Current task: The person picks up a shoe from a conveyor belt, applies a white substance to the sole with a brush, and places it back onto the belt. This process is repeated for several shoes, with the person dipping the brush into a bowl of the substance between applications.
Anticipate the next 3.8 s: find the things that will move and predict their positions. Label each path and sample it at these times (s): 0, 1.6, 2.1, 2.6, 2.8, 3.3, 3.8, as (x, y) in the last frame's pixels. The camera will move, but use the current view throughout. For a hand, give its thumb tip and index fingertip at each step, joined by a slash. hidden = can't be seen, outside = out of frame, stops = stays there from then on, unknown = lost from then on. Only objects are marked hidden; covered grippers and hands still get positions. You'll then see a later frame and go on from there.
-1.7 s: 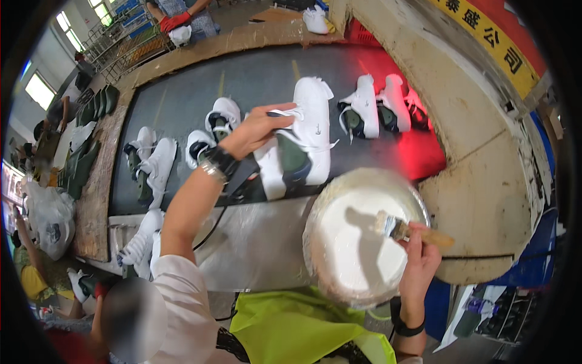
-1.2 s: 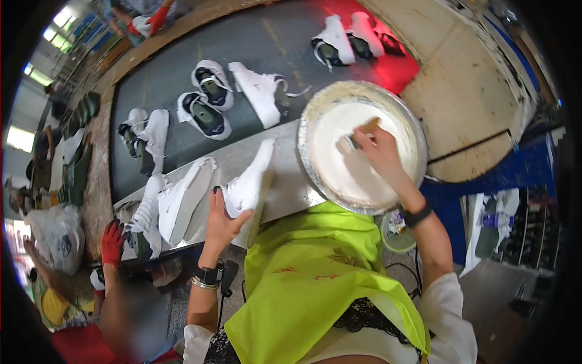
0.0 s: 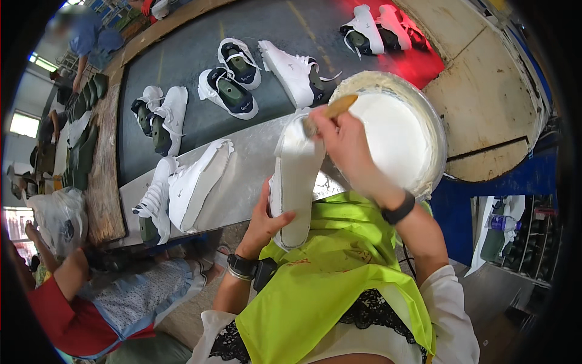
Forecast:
wooden-handled brush: (327, 114) (301, 124) (316, 147) (385, 124) (425, 127) (433, 125) (436, 130)
white sneaker on green last: (296, 180) (251, 186) (247, 196) (260, 142) (330, 27) (356, 28) (363, 30)
white sneaker on green last: (294, 75) (294, 75) (294, 75) (294, 75) (294, 75) (294, 75) (326, 54)
left hand: (296, 214)/(281, 176) (250, 216)/(259, 198) (237, 228)/(261, 208) (233, 175)/(252, 160) (292, 52)/(306, 59) (362, 37)/(327, 24) (326, 78)/(318, 66)
right hand: (316, 117)/(316, 122) (302, 128)/(300, 127) (312, 149)/(305, 145) (377, 125)/(377, 115) (425, 130)/(422, 118) (439, 129)/(434, 123) (441, 131)/(435, 124)

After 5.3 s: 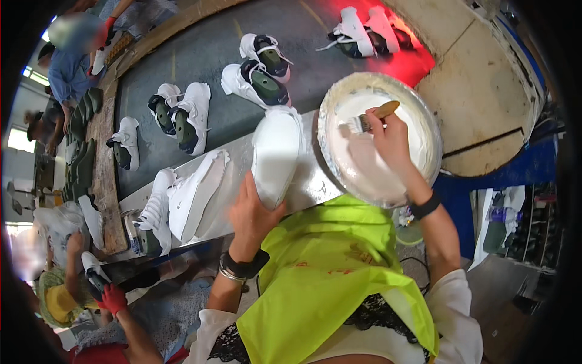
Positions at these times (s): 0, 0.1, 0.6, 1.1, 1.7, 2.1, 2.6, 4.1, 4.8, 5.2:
wooden-handled brush: (371, 117) (352, 115) (331, 135) (292, 134) (297, 118) (313, 139) (273, 115) (416, 132) (423, 134) (427, 147)
white sneaker on green last: (276, 157) (279, 158) (289, 162) (281, 166) (279, 165) (273, 162) (275, 169) (338, 21) stops
white sneaker on green last: (266, 56) (266, 56) (266, 56) (266, 56) (266, 56) (266, 56) (266, 56) (266, 56) (289, 37) (238, 132)
left hand: (280, 205)/(250, 171) (283, 202)/(252, 171) (287, 207)/(258, 176) (289, 208)/(259, 176) (283, 208)/(255, 177) (277, 206)/(245, 180) (277, 207)/(246, 182) (308, 38)/(266, 29) (278, 39)/(265, 32) (225, 131)/(207, 108)
right hand: (370, 118)/(368, 116) (346, 116)/(344, 113) (324, 135)/(327, 135) (283, 135)/(287, 135) (291, 128)/(294, 126) (310, 147)/(310, 144) (272, 118)/(281, 122) (411, 132)/(406, 127) (425, 135)/(420, 130) (420, 144)/(414, 136)

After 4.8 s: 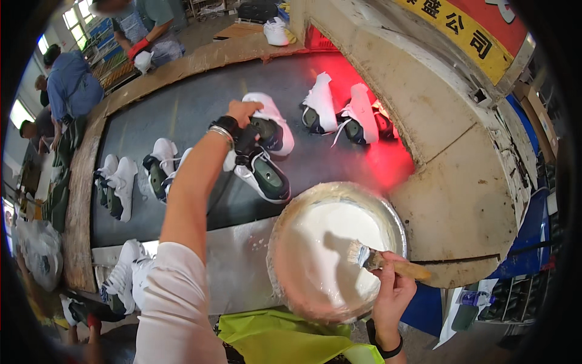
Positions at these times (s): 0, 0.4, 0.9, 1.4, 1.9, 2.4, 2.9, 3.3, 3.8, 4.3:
wooden-handled brush: (386, 261) (385, 280) (330, 227) (334, 237) (246, 236) (258, 265) (249, 225) (251, 289) (258, 243) (241, 289)
white sneaker on green last: (269, 123) (202, 230) (213, 248) (228, 283) (235, 289) (235, 290) (233, 292) (220, 295) (210, 298) (200, 298)
left hand: (260, 121)/(250, 108) (190, 228)/(177, 196) (214, 284)/(184, 246) (226, 317)/(227, 289) (237, 319)/(228, 287) (239, 319)/(224, 285) (238, 320)/(224, 287) (225, 321)/(218, 290) (217, 320)/(218, 293) (209, 317)/(217, 297)
right hand: (387, 264)/(384, 256) (377, 278)/(373, 268) (326, 234)/(331, 233) (327, 237)/(326, 231) (237, 238)/(239, 237) (247, 265)/(252, 262) (241, 228)/(246, 223) (246, 289)/(249, 283) (245, 248)/(255, 245) (238, 286)/(238, 279)

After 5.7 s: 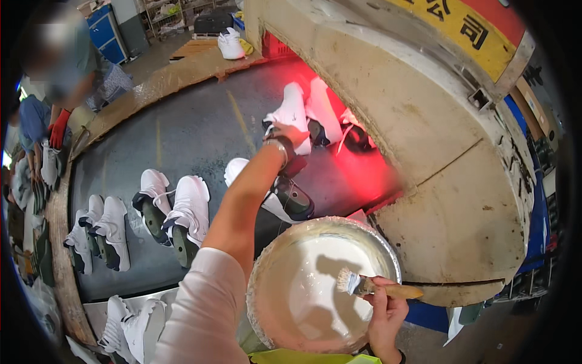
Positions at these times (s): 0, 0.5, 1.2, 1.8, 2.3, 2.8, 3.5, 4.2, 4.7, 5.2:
wooden-handled brush: (376, 287) (387, 296) (383, 321) (355, 288) (345, 265) (349, 276) (244, 295) (209, 307) (231, 330) (199, 331)
white sneaker on green last: (290, 116) (325, 136) stops
white sneaker on green last: (276, 192) (291, 183) (189, 198) (215, 323) (204, 312) (193, 300) (221, 335) (211, 332) (201, 335) (201, 338)
left hand: (317, 131)/(303, 122) (293, 185)/(295, 167) (168, 192)/(172, 176) (188, 332)/(164, 316) (205, 341)/(174, 315) (199, 328)/(164, 296) (234, 363)/(204, 328) (224, 361)/(200, 327) outside/(195, 330) outside/(193, 330)
right hand: (384, 287)/(379, 281) (387, 296)/(381, 290) (384, 324)/(377, 317) (353, 288)/(351, 280) (337, 268)/(342, 269) (342, 278)/(346, 277) (238, 296)/(236, 288) (204, 305)/(204, 298) (226, 332)/(225, 325) (197, 334)/(202, 326)

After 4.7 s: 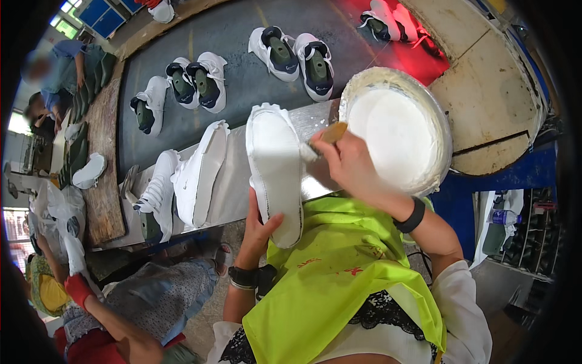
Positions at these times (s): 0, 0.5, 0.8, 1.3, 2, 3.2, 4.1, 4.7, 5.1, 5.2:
wooden-handled brush: (324, 140) (289, 145) (310, 119) (300, 109) (300, 152) (435, 127) (431, 117) (437, 133) (416, 133) (408, 130)
white sneaker on green last: (275, 175) (275, 178) (268, 179) (258, 192) (263, 207) (337, 14) (372, 18) stops
white sneaker on green last: (315, 66) (315, 66) (315, 66) (315, 66) (315, 66) (315, 66) (337, 40) (280, 51) (266, 143) (270, 133)
left hand: (282, 215)/(260, 184) (285, 215)/(258, 183) (277, 216)/(258, 183) (250, 232)/(259, 212) (236, 243)/(259, 208) (365, 35)/(343, 29) (339, 50)/(327, 53) (266, 53)/(262, 54) (241, 153)/(227, 142) (264, 174)/(236, 141)
right hand: (320, 140)/(316, 138) (290, 143)/(290, 143) (299, 121)/(302, 123) (307, 110)/(299, 106) (297, 160)/(285, 154) (445, 129)/(439, 125) (439, 116)/(431, 113) (444, 131)/(435, 127) (420, 128)/(414, 128) (408, 125)/(406, 128)

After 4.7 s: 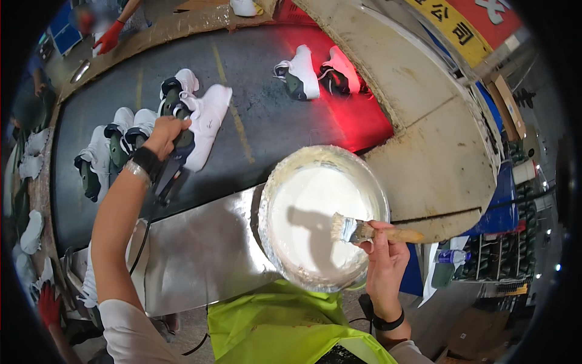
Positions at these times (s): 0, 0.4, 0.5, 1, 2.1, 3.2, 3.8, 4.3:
wooden-handled brush: (375, 232) (352, 224) (343, 214) (333, 199) (283, 238) (244, 183) (245, 198) (220, 215)
white sneaker on green last: (202, 127) (189, 232) (192, 224) (194, 235) (230, 263) (242, 265) (242, 266) (242, 271)
left hand: (192, 120)/(188, 120) (167, 244)/(153, 227) (193, 264)/(161, 229) (196, 271)/(166, 228) (241, 303)/(211, 262) (259, 291)/(213, 263) stops
right hand: (383, 231)/(373, 224) (356, 220)/(350, 216) (343, 211)/(341, 211) (334, 201)/(331, 200) (273, 236)/(275, 230) (235, 201)/(251, 199) (239, 215)/(245, 206) (223, 230)/(233, 221)

